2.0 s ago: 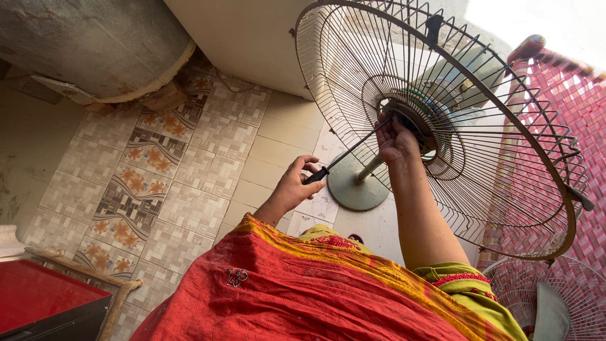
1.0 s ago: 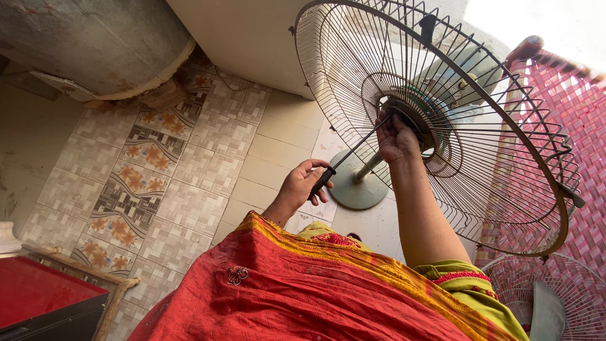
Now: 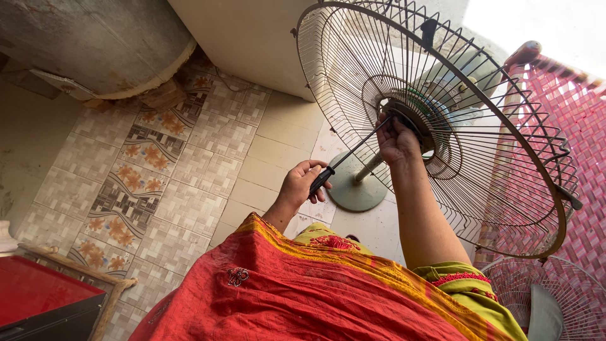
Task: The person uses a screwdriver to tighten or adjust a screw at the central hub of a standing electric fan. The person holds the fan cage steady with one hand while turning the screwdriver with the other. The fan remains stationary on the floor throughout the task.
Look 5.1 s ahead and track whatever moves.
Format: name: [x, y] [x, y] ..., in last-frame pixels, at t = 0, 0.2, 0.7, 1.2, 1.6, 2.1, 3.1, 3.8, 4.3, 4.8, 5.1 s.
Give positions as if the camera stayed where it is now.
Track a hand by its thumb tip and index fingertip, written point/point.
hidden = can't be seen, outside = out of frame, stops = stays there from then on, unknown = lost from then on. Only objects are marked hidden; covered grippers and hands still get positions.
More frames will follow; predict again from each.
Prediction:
left hand: [317, 165]/[326, 166] [320, 163]/[328, 167] [327, 177]/[323, 161] [317, 163]/[326, 164] [326, 173]/[322, 162] [327, 171]/[322, 160] [327, 175]/[325, 160] [319, 162]/[327, 164] [327, 177]/[326, 155] [324, 166]/[326, 156] [325, 166]/[333, 165]

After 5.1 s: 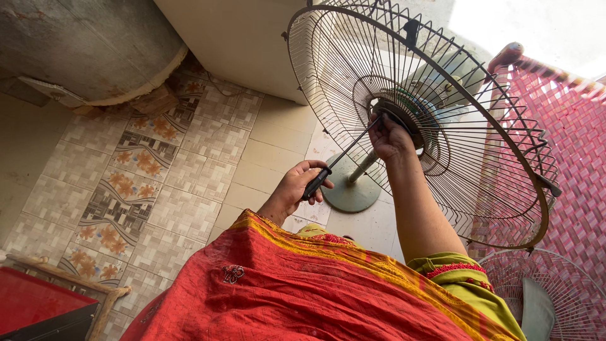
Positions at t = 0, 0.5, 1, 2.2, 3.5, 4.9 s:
long black-handled screwdriver: [339, 158] [334, 146] [334, 151] [331, 151] [334, 153] [334, 158]
left hand: [317, 169]/[325, 167] [315, 167]/[311, 148] [311, 161]/[313, 161] [314, 166]/[319, 159] [317, 177]/[320, 164] [315, 166]/[322, 169]

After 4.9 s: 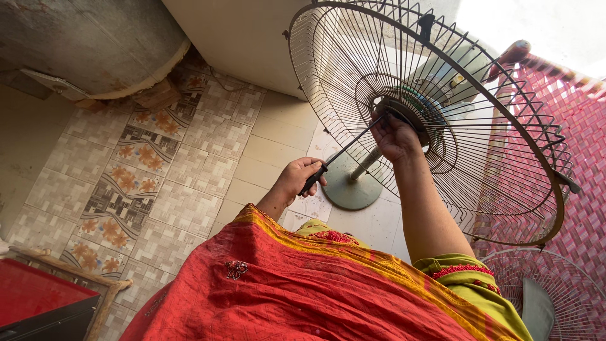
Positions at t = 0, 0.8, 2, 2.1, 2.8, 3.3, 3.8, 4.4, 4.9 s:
right hand: [390, 114]/[382, 110] [389, 113]/[384, 111] [391, 114]/[390, 113] [391, 114]/[391, 113] [398, 117]/[390, 113] [399, 116]/[392, 112] [397, 113]/[393, 113] [398, 119]/[392, 118] [408, 140]/[402, 137]

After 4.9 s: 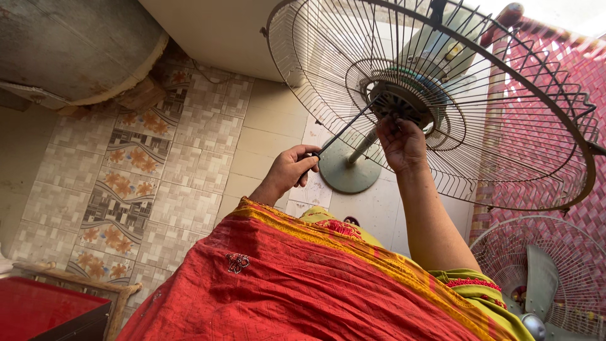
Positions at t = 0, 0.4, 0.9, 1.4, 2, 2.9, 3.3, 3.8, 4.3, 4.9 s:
long black-handled screwdriver: [330, 142] [330, 144] [326, 149] [336, 162] [348, 179] [396, 222] [427, 248] [451, 248] [457, 227] [477, 209]
small metal screw: hidden hidden hidden [408, 155] [408, 173] [434, 232] [452, 266] [464, 268] [472, 255] [478, 230]
left hand: [315, 160]/[320, 151] [312, 164]/[318, 154] [309, 168]/[315, 160] [314, 183]/[321, 173] [319, 196]/[327, 188] [368, 232]/[373, 224] [401, 254]/[405, 247] [427, 255]/[427, 248] [440, 234]/[441, 234] [465, 219]/[465, 218]
right hand: [400, 120]/[394, 118] [405, 135]/[395, 131] [419, 138]/[409, 134] [417, 139]/[407, 135] [419, 163]/[411, 156] [444, 227]/[439, 221] [451, 262]/[457, 252] [474, 267]/[470, 260] [484, 256]/[476, 247] [477, 233]/[479, 225]

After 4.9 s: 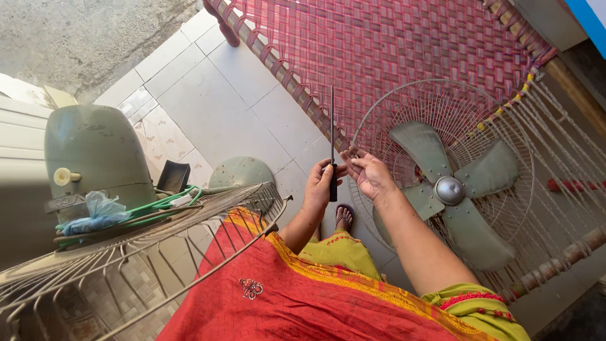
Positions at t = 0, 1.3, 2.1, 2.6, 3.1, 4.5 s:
long black-handled screwdriver: [332, 144] [358, 93] [351, 94] [345, 94] [320, 132] [282, 224]
small metal screw: [354, 156] [373, 107] hidden hidden [341, 109] [341, 109]
left hand: [329, 166]/[333, 159] [357, 113]/[356, 107] [348, 117]/[348, 112] [339, 119]/[339, 113] [316, 157]/[317, 149] [272, 259]/[274, 244]
right hand: [356, 160]/[353, 149] [372, 109]/[374, 105] [375, 106]/[373, 102] [367, 101]/[366, 95] [357, 110]/[359, 106] [301, 175]/[297, 175]

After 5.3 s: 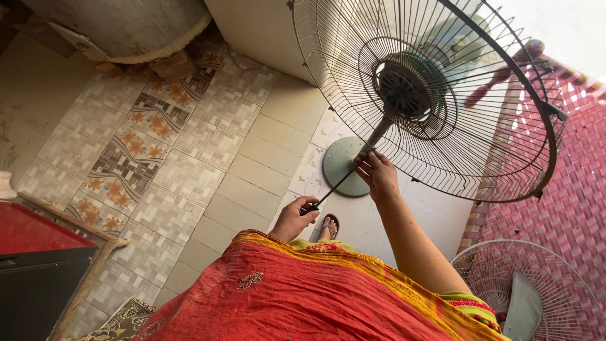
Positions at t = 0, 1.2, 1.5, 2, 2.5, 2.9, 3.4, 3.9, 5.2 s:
long black-handled screwdriver: [331, 191] [303, 157] [301, 150] [304, 137] [307, 134] stops
left hand: [317, 214]/[317, 202] [297, 180]/[296, 165] [295, 172]/[293, 158] [299, 161]/[298, 147] [301, 158]/[300, 144] [301, 157]/[299, 144] [303, 150]/[298, 150] [303, 151]/[300, 151] [297, 163]/[288, 152]
right hand: [372, 154]/[368, 152] [339, 111]/[336, 107] [335, 102]/[332, 98] [337, 92]/[334, 87] [338, 87]/[336, 82] [337, 86]/[335, 81] [334, 81]/[332, 79] [334, 81]/[331, 79] [341, 72]/[338, 72]

